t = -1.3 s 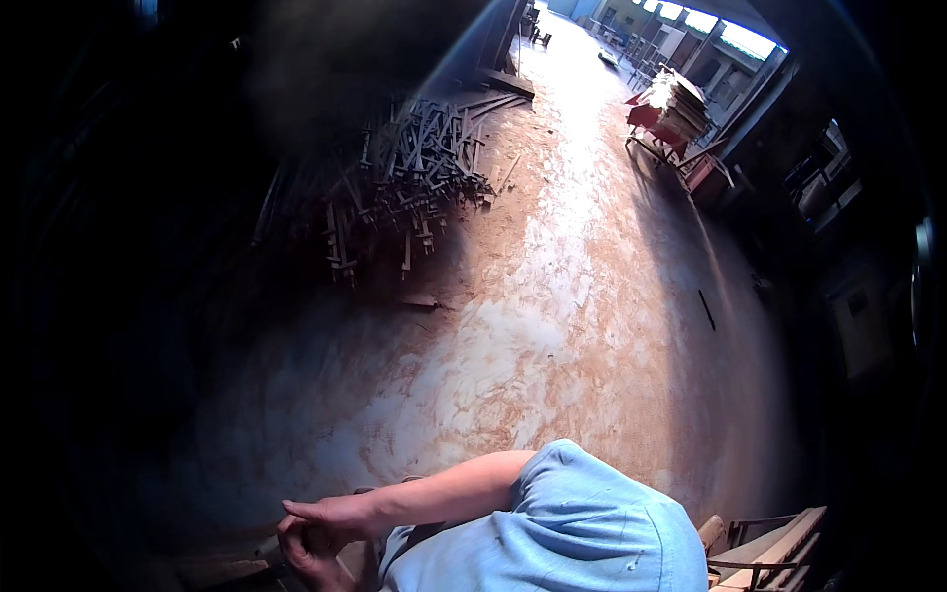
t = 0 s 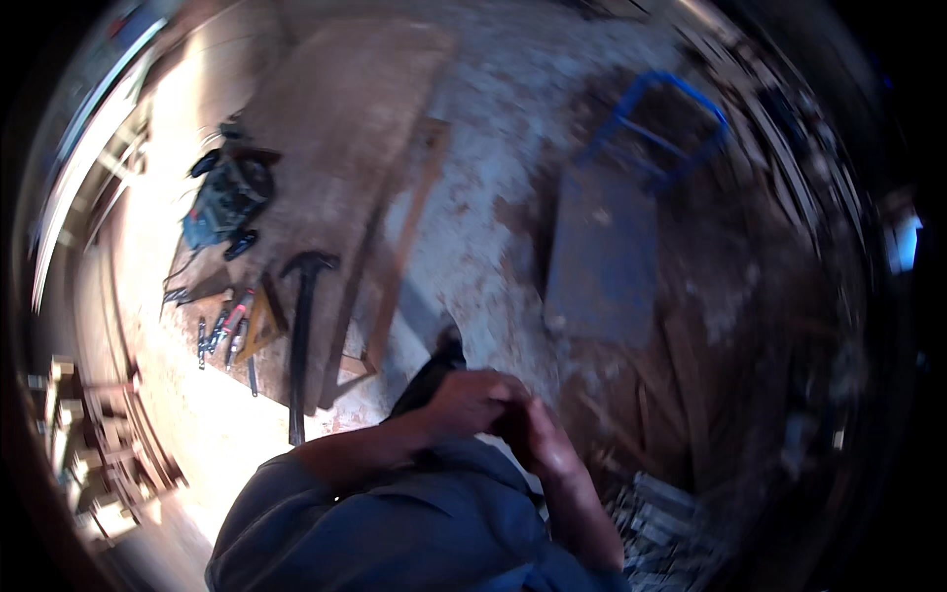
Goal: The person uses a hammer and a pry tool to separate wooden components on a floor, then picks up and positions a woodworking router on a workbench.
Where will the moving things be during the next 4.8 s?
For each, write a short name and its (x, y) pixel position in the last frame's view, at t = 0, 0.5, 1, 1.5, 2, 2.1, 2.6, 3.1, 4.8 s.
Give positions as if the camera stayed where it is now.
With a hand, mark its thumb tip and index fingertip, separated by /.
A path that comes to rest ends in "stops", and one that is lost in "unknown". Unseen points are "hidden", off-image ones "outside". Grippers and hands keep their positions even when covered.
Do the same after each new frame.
left hand: (514, 410)/(524, 399) (544, 213)/(544, 207) (528, 45)/(530, 54) outside (526, 20)/(524, 20) (548, 23)/(544, 24) (593, 0)/(592, 1) (650, 12)/(645, 16) (713, 14)/(711, 14)
right hand: (548, 398)/(494, 393) (560, 193)/(525, 208) (575, 57)/(556, 64) (618, 43)/(617, 48) (641, 19)/(638, 20) (649, 17)/(647, 20) (671, 19)/(671, 20) (692, 18)/(692, 20) (736, 33)/(735, 34)

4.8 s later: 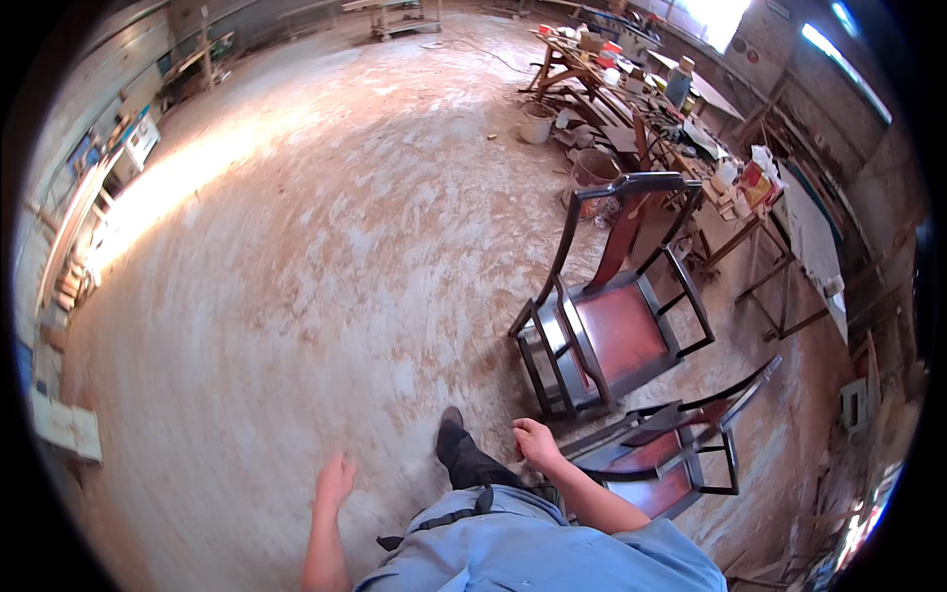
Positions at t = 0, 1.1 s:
left hand: (354, 467)/(346, 457) (373, 126)/(373, 129)
right hand: (517, 429)/(511, 427) (514, 181)/(513, 183)

